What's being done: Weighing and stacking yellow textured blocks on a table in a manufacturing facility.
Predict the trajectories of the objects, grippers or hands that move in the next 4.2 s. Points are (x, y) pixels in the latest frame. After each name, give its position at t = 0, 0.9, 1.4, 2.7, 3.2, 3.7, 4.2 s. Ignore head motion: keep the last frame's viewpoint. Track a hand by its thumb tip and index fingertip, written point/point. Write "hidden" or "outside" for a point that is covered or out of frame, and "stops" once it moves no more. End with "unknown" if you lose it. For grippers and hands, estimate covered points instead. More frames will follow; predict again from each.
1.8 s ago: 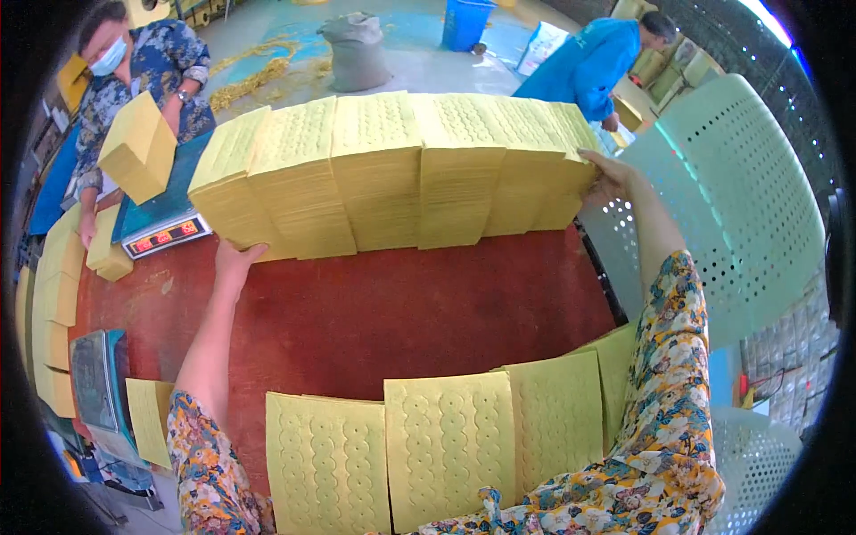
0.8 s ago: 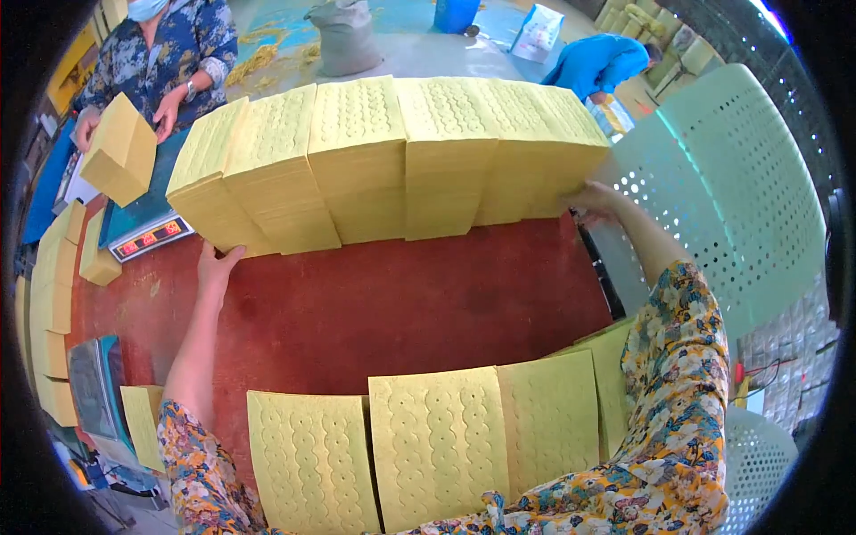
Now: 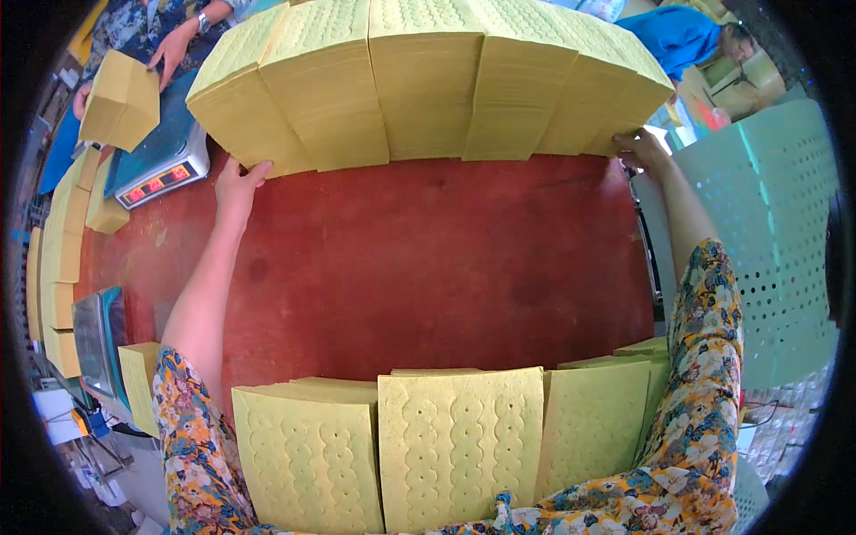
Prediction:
row of six yellow paper stacks: (425, 83) (394, 26) stops
row of five yellow paper stacks: (508, 441) (508, 441) (569, 251) (514, 245) (516, 174) (521, 168) (484, 96)
left hand: (267, 163)/(258, 150) (268, 168)/(276, 152) (417, 247)/(432, 191) (363, 369)/(336, 320) (333, 290)/(317, 260) (346, 289)/(332, 261) (363, 214)/(336, 179)
right hand: (614, 136)/(616, 132) (647, 186)/(644, 188) (650, 198)/(634, 209) (659, 241)/(648, 236) (636, 157)/(627, 152) (637, 169)/(628, 161) (628, 166)/(622, 161)

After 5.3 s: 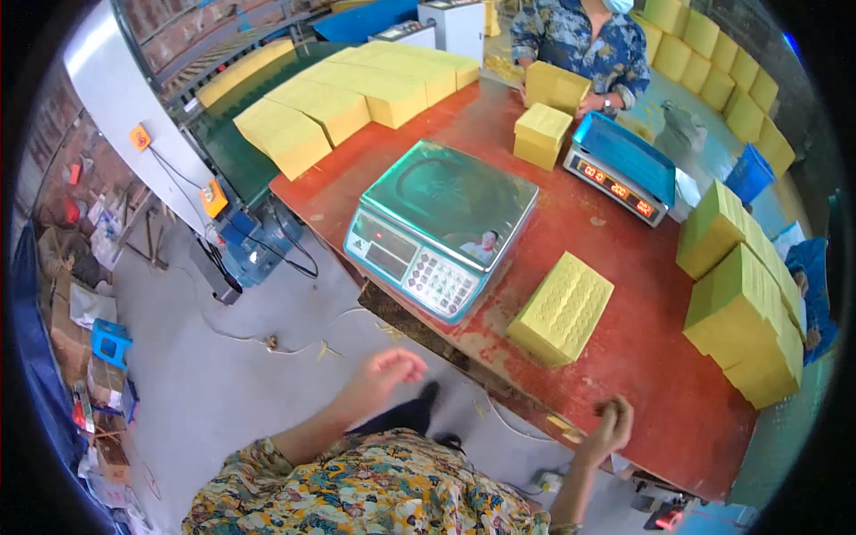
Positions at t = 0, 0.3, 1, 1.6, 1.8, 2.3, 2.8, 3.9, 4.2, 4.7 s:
yellow embossed paper block: (397, 100) (397, 100) (405, 105) (397, 128) (360, 149) (306, 210) (434, 156) (446, 174) stops
yellow embossed paper block: (433, 80) (433, 80) (433, 80) (433, 80) (433, 80) (433, 80) (433, 80) (444, 95) (436, 106) (321, 173)
left hand: (411, 361)/(423, 365) (361, 246)/(375, 250) (418, 99)/(414, 86) (411, 137)/(415, 113) (367, 173)/(382, 140) (299, 227)/(311, 188) (410, 157)/(439, 152) (462, 82)/(457, 72) (451, 104)/(454, 90) (311, 207)/(340, 191)
right hand: (609, 407)/(609, 398) (423, 347)/(415, 340) (328, 190)/(329, 186) (310, 195)/(310, 193) (305, 220)/(306, 221) (308, 254)/(308, 244) (433, 166)/(448, 151) (365, 134)/(368, 122) (357, 152)/(361, 138) (341, 160)/(348, 143)

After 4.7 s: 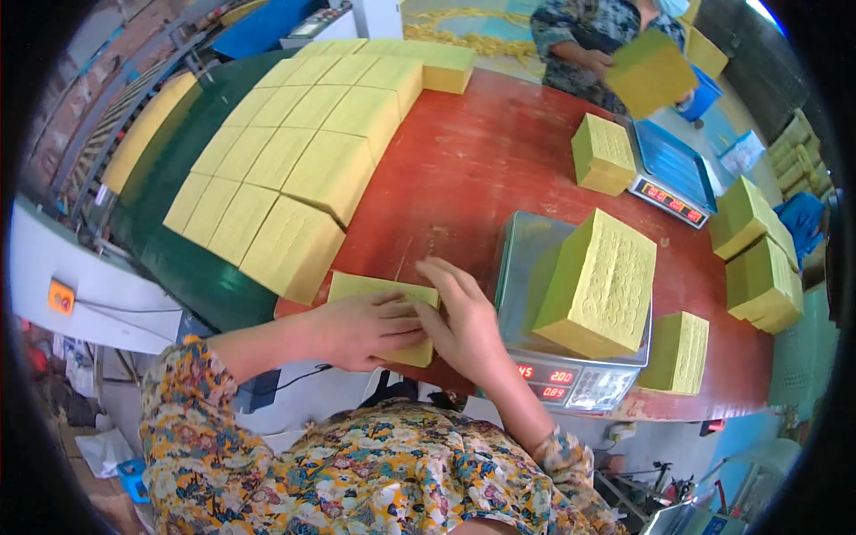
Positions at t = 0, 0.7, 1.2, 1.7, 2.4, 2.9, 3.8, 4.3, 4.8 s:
yellow embossed paper block: (383, 318) (372, 338) (361, 348) (562, 252) (617, 238) (609, 239) (631, 222) (639, 240) (639, 240)
left hand: (389, 366)/(425, 332) (327, 355)/(354, 341) (344, 380)/(339, 354) (471, 284)/(485, 233) (626, 209)/(600, 206) (571, 196)/(570, 203) (579, 232)/(582, 223) (499, 444)/(506, 444) unknown
right hand: (425, 302)/(425, 270) (387, 344)/(407, 326) (397, 360)/(418, 337) (626, 308)/(611, 272) (651, 273)/(634, 259) (653, 281)/(639, 260) (655, 275)/(639, 249) (560, 449)/(552, 438) (506, 485)/(493, 478)

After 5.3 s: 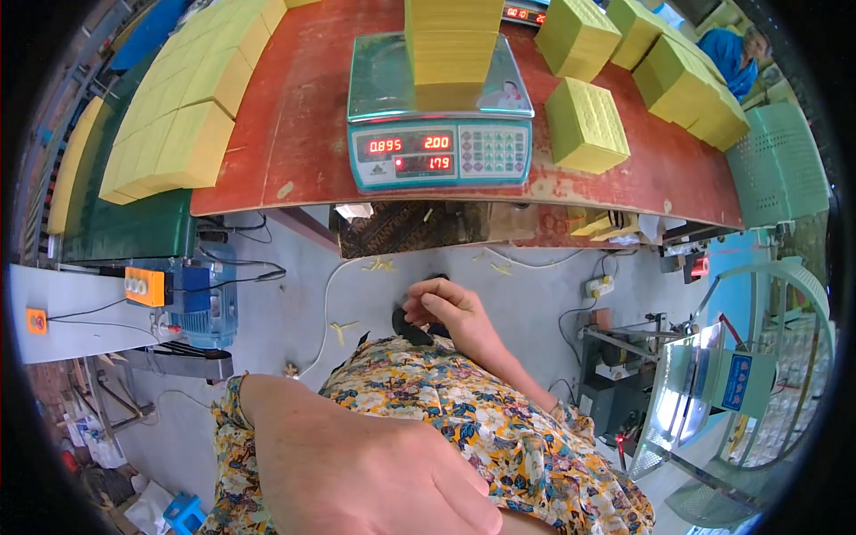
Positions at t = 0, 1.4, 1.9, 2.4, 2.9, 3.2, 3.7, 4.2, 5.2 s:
thin yellow embossed paper sheets: hidden (589, 117) (589, 117) (586, 113) (615, 145) (597, 65) outside stops
right hand: (426, 295)/(411, 294) (519, 153)/(503, 145) (602, 200)/(592, 191) (614, 152)/(620, 155) (646, 164)/(649, 171) (651, 112)/(658, 111) outside outside outside

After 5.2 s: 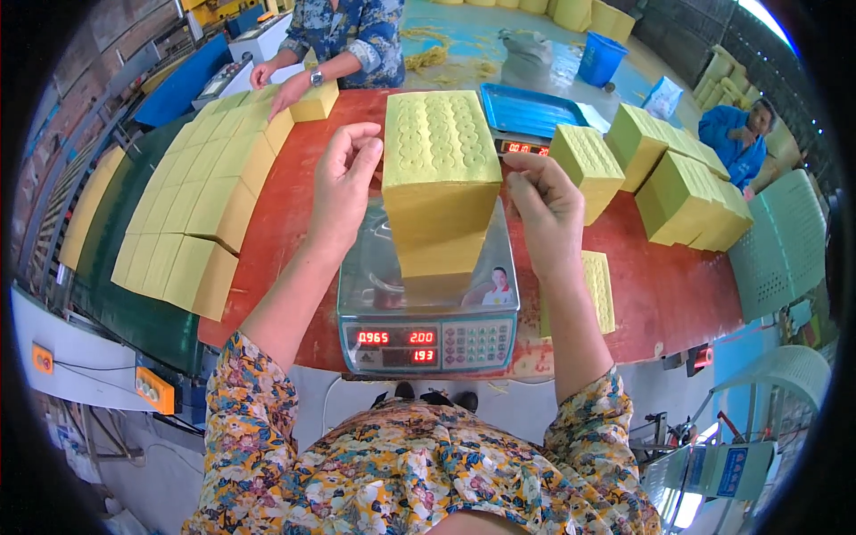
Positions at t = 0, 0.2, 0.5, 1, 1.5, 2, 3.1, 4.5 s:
yellow embossed paper block: (440, 251) (440, 251) (440, 251) (440, 251) (440, 251) (440, 251) (430, 317) (646, 261)
yellow embossed paper block: (440, 185) (440, 185) (440, 185) (440, 185) (440, 185) (440, 185) (436, 240) (628, 213)
thin yellow embossed paper sheets: (439, 136) (439, 136) (439, 136) (439, 136) hidden hidden (442, 210) (649, 198)
left hand: (377, 142)/(381, 135) (369, 159)/(375, 148) (379, 195)/(382, 165) (361, 221)/(352, 183) (324, 276)/(327, 240) (326, 269)/(334, 240) (393, 247)/(407, 233) (625, 174)/(620, 104)
right hand: (513, 179)/(506, 165) (509, 180)/(502, 163) (509, 186)/(505, 164) (517, 213)/(514, 189) (510, 280)/(503, 260) (512, 274)/(503, 254) (496, 235)/(485, 224) (634, 309)/(612, 287)

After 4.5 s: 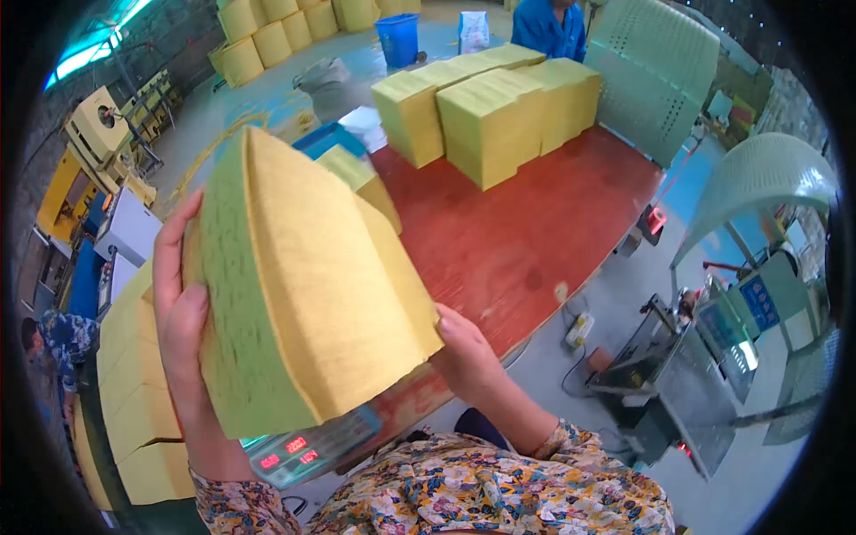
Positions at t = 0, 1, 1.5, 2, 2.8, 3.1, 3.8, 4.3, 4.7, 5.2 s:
yellow embossed paper block: (381, 288) (480, 207) (471, 199) (455, 192) (455, 178) (455, 178) (455, 178) (455, 178) hidden hidden
yellow embossed paper block: (288, 281) (457, 166) (445, 156) (434, 146) (439, 141) (439, 141) (439, 141) (439, 141) hidden hidden
thin yellow embossed paper sheets: (238, 288) (449, 159) (435, 143) (424, 131) hidden hidden hidden hidden hidden hidden
yellow embossed paper block: (160, 471) (160, 471) (160, 471) (160, 471) (160, 471) (160, 471) (160, 471) (160, 471) (174, 460) (221, 491)
left hand: (213, 283)/(204, 196) (437, 159)/(418, 138) (470, 176)/(452, 134) unknown
right hand: (441, 322)/(409, 310) (509, 239)/(504, 232) (475, 229)/(472, 227) (463, 207)/(461, 206) (492, 220)/(485, 220) (414, 296)/(400, 302) (251, 476)/(248, 482) (230, 486)/(226, 491) (229, 504)/(226, 507) (263, 522)/(250, 502)

